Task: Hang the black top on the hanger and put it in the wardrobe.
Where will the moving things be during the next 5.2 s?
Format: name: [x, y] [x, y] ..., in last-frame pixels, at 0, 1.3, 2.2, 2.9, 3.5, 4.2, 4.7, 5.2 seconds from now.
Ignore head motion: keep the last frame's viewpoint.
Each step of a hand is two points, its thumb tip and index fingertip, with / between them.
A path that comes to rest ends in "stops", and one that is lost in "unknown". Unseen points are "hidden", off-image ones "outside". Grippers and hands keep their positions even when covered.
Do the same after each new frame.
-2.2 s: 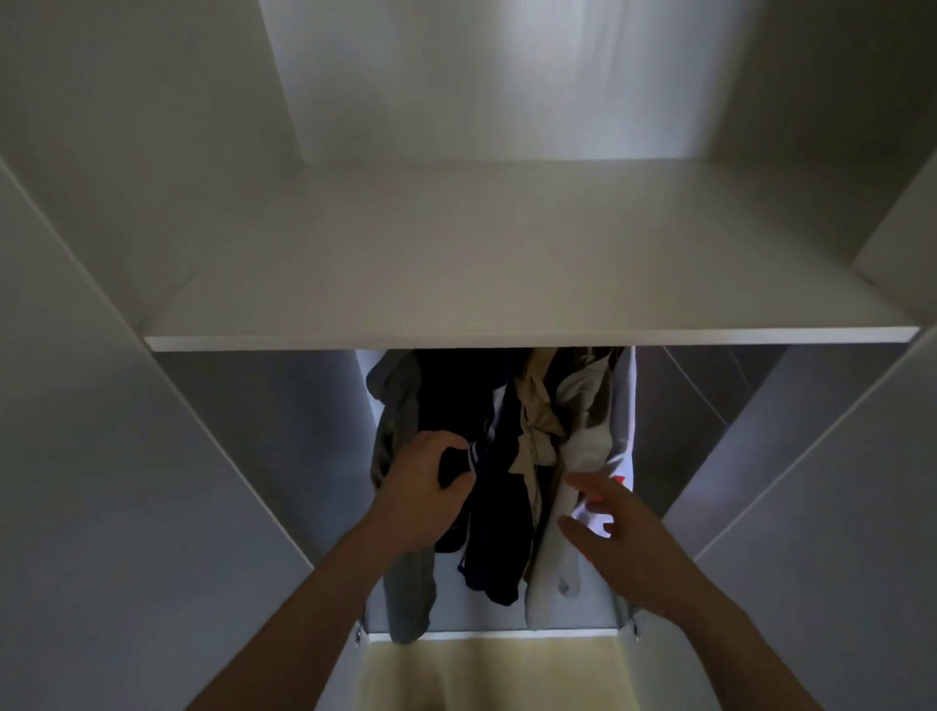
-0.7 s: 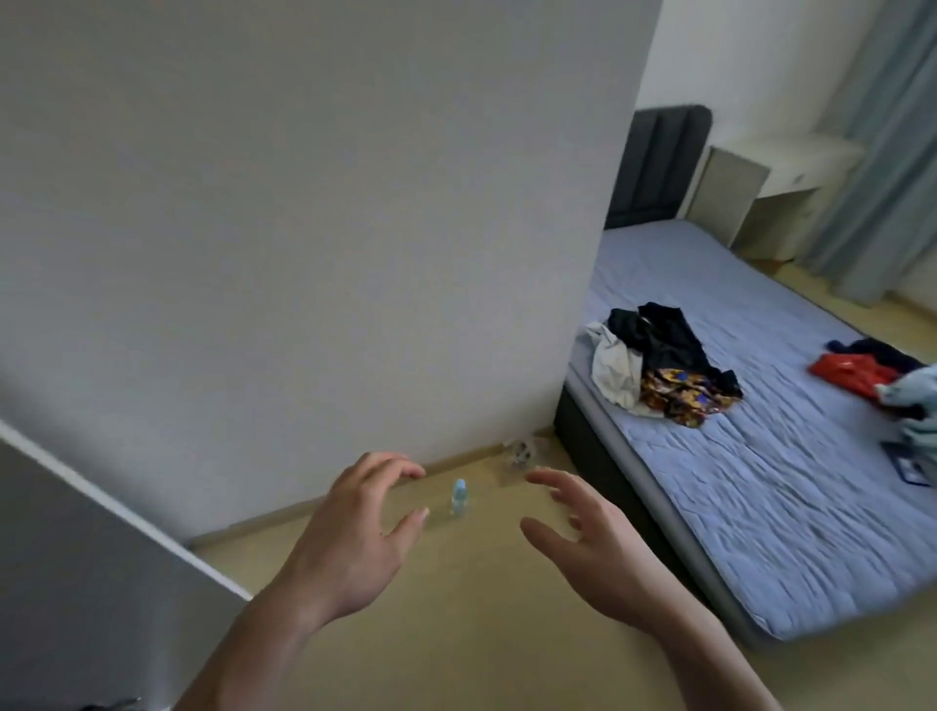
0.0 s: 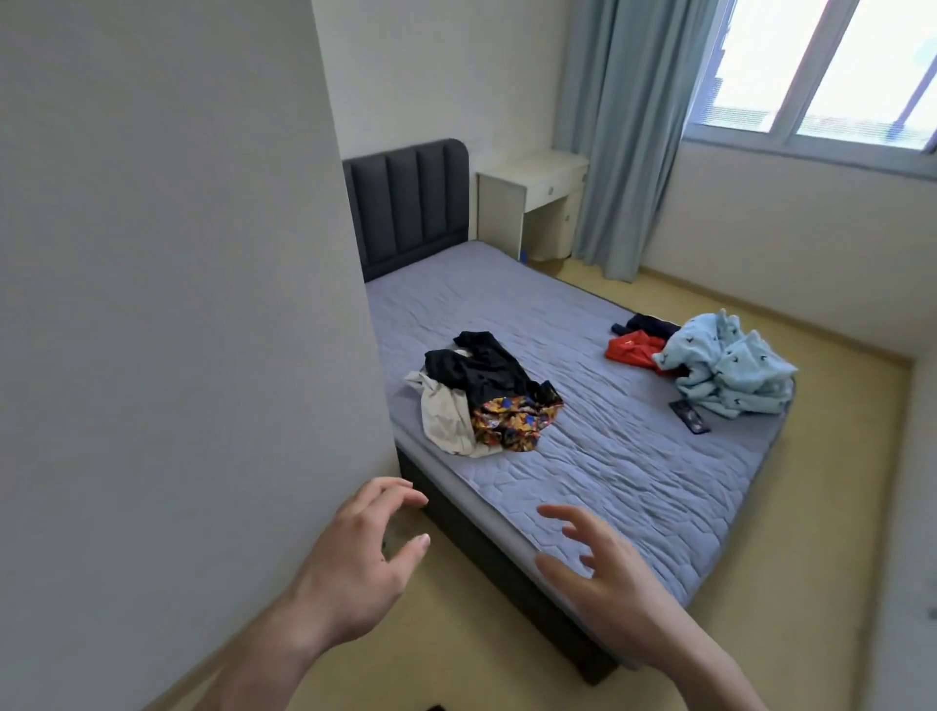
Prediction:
black top with colorful bear print: [495, 388] [495, 388] [492, 367] [490, 368] [435, 409] [225, 687] outside outside
left hand: [425, 532]/[428, 503] [478, 383]/[477, 380] [487, 380]/[491, 375] [476, 292]/[481, 288] [329, 421]/[329, 398] outside outside unknown
right hand: [537, 553]/[536, 511] [536, 343]/[535, 334] [529, 393]/[529, 384] [520, 368]/[519, 355] [416, 310]/[410, 329] [116, 566]/[109, 603] outside outside

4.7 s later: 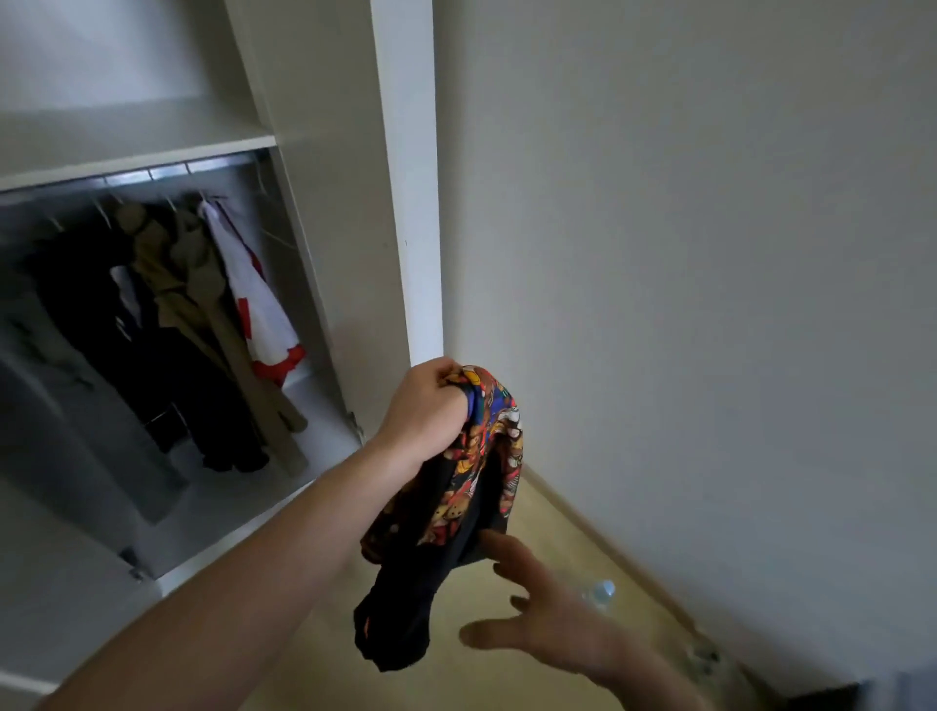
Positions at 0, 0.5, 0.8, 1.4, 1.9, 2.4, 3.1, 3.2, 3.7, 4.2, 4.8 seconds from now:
black top with colorful bear print: [444, 506] [467, 517] [504, 526] [460, 467] [144, 377] [6, 305] [78, 190] [74, 188] [46, 172] [61, 168] [88, 158]
left hand: [453, 397]/[478, 391] [324, 358]/[332, 337] [316, 425]/[297, 392] [406, 433]/[387, 345] [253, 375]/[251, 375] [117, 331]/[127, 332] [104, 251]/[106, 262] [94, 247]/[98, 258] [52, 232]/[64, 239] [65, 233]/[77, 254] [95, 230]/[101, 243]
right hand: [461, 639]/[473, 535] [514, 470]/[515, 495] [498, 397]/[492, 421] [401, 366]/[396, 393] [248, 326]/[263, 361] [119, 299]/[139, 321] [234, 244]/[254, 231] [236, 244]/[258, 228] [249, 223]/[274, 196] [248, 219]/[280, 202] [255, 215]/[283, 209]

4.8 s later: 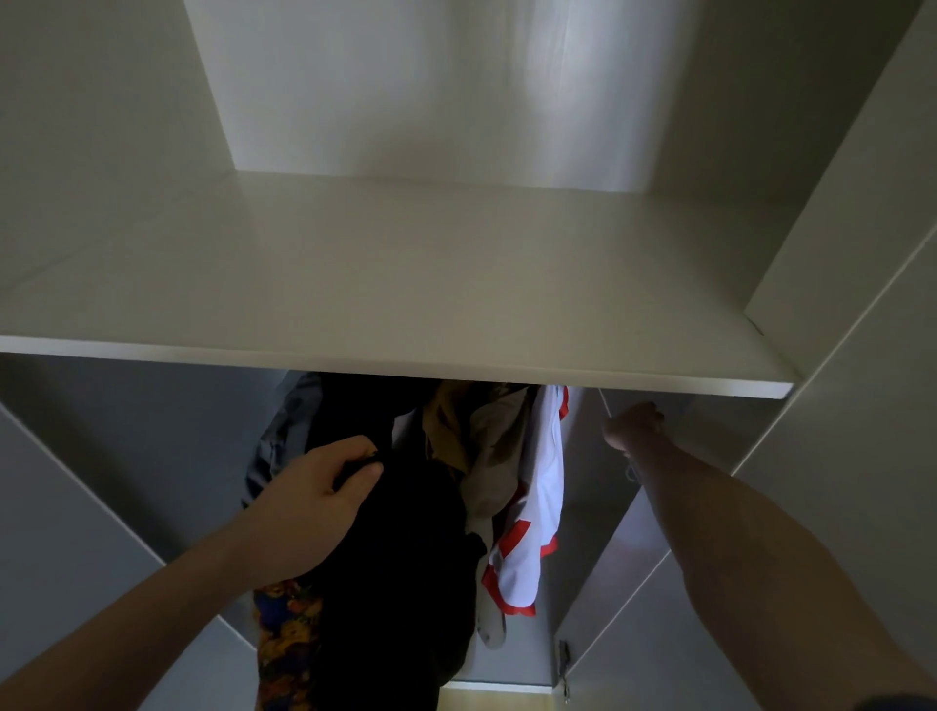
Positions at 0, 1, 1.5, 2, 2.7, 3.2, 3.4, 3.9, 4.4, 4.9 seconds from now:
black top with colorful bear print: [378, 586] [433, 610] [423, 611] [396, 666] outside outside outside outside outside outside
white wire hanger: [612, 410] hidden hidden [603, 424] outside outside outside outside outside outside
left hand: [380, 463]/[376, 487] [431, 490]/[427, 514] [417, 497]/[409, 528] [401, 543]/[389, 576] outside outside outside outside outside outside

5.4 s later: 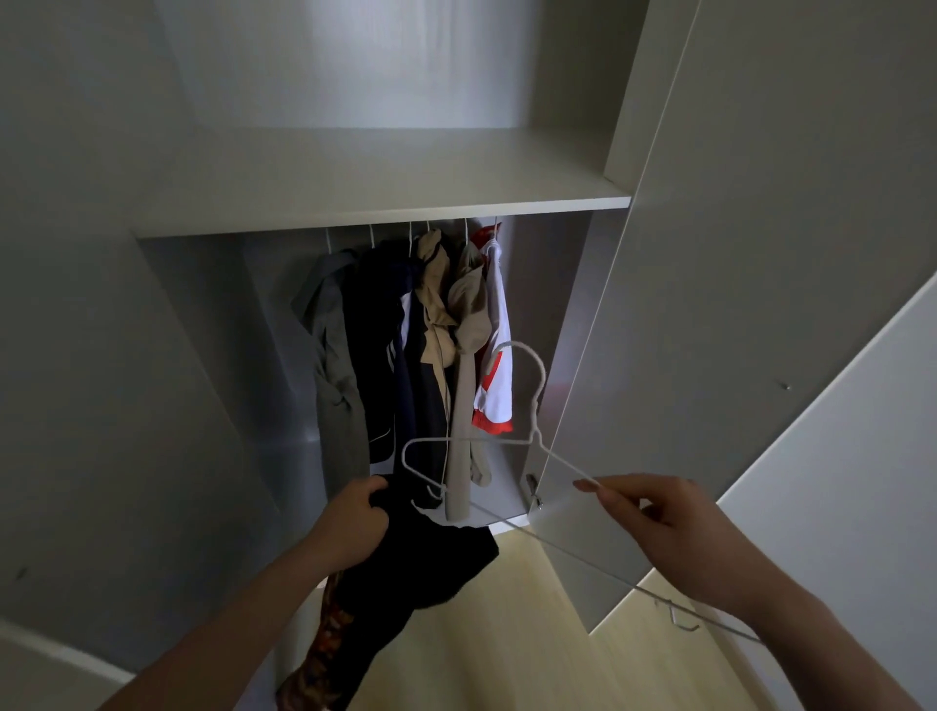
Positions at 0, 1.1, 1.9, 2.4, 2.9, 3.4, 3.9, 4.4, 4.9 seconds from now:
black top with colorful bear print: [398, 579] [419, 587] [424, 580] [410, 576] [426, 512] [454, 482] [447, 460] [462, 468] [458, 507]
white wire hanger: [536, 491] [528, 506] [527, 540] [548, 534] [533, 433] [563, 364] [495, 308] [431, 277] [420, 311]
left hand: [377, 511]/[401, 505] [391, 478]/[408, 473] [478, 459]/[475, 450] [474, 462]/[483, 449] [435, 368]/[405, 403] [458, 308]/[438, 349] [402, 272]/[401, 315] [352, 282]/[312, 337] [349, 319]/[308, 367]
right hand: [601, 489]/[577, 499] [600, 491]/[636, 544] [543, 525]/[606, 566] [559, 524]/[603, 584] [578, 544]/[563, 556] [537, 504]/[517, 488] [655, 481]/[663, 484] [728, 433]/[704, 417] [727, 375]/[691, 407]

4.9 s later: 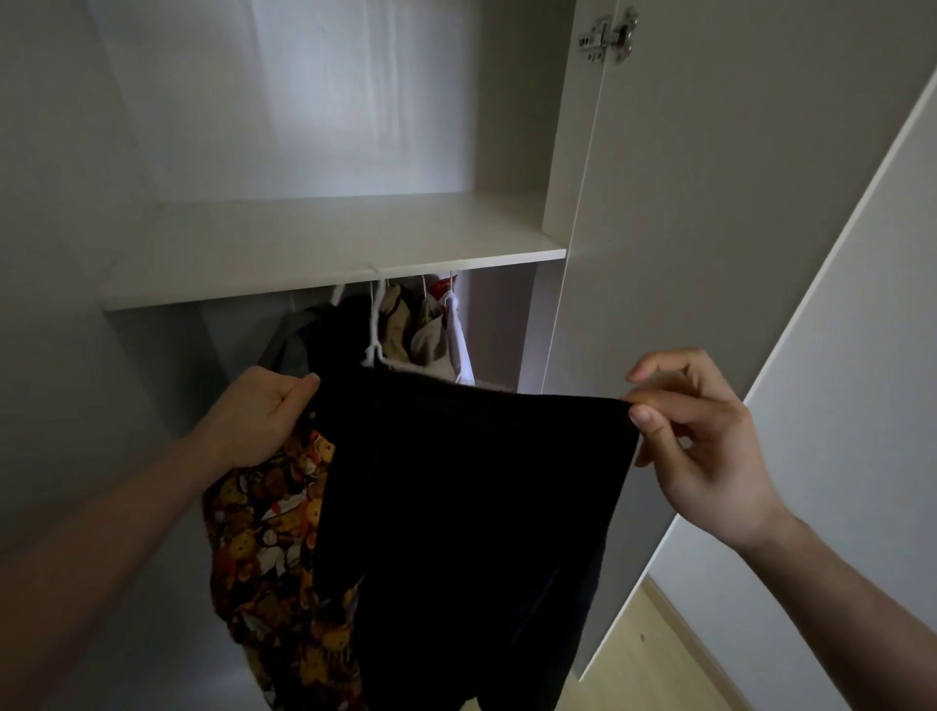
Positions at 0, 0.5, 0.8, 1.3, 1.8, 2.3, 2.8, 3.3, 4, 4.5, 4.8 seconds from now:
black top with colorful bear print: [425, 535] [470, 537] [467, 543] [444, 532] [457, 526] [458, 517] [467, 543] [461, 544] [441, 557] [416, 579] [400, 566]
white wire hanger: [381, 361] [468, 414] [503, 379] [455, 395] [452, 397] [435, 393] [455, 383] [456, 402] [441, 386] [451, 389] [397, 395]
left hand: [316, 372]/[279, 420] [396, 415]/[357, 452] [421, 420]/[390, 455] [384, 388]/[338, 425] [394, 405]/[363, 446] [384, 405]/[388, 447] [449, 411]/[428, 436] [418, 469]/[422, 435] [427, 443]/[437, 445] [443, 523]/[426, 462] [393, 529]/[383, 493]
right hand: [633, 395]/[608, 423] [603, 342]/[588, 361] [466, 458]/[441, 457] [572, 453]/[576, 459] [512, 382]/[501, 403] [531, 428]/[528, 402] [473, 436]/[474, 455] [468, 440]/[450, 443] [443, 445]/[427, 440] [435, 440]/[422, 432] [392, 465]/[388, 462]

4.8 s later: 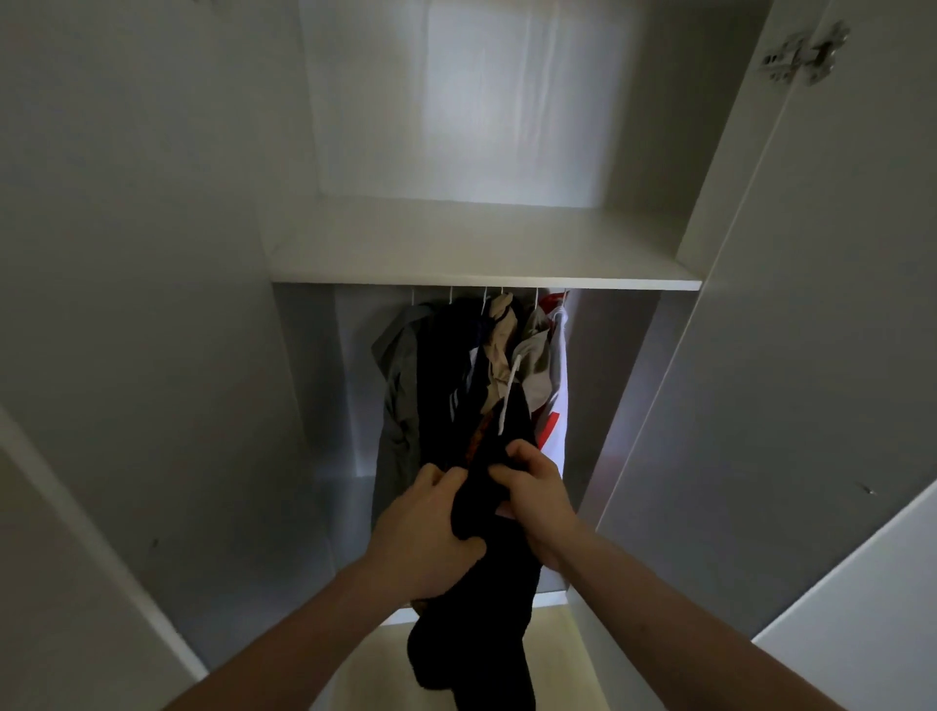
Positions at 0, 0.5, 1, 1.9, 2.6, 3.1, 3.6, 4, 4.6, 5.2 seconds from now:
black top with colorful bear print: [483, 572] [457, 564] [403, 553] [359, 498] [377, 470] [368, 434] [358, 420] [350, 414] [379, 398] [376, 406]
white wire hanger: [507, 403] [458, 394] [369, 391] [335, 366] [359, 324] [353, 302] [342, 302] [333, 302] hidden hidden
gray shirt: [398, 418] [398, 418] [398, 418] [403, 392] [409, 376] [405, 352] [400, 334] [407, 363] [408, 359] [405, 371]
left hand: [483, 533]/[477, 496] [444, 470]/[451, 482] [374, 468]/[377, 484] [337, 431]/[340, 441] [360, 381]/[351, 384] [360, 351]/[351, 361] [350, 350]/[345, 355] [335, 343]/[330, 348] [374, 324]/[369, 325] [373, 349]/[349, 337]
right hand: [489, 470]/[487, 467] [494, 440]/[479, 433] [475, 445]/[469, 431] [419, 401]/[399, 369] [418, 387]/[400, 371] [419, 386]/[415, 370] [396, 377]/[378, 342] [422, 380]/[424, 374] [420, 378]/[424, 379] [414, 386]/[404, 351]

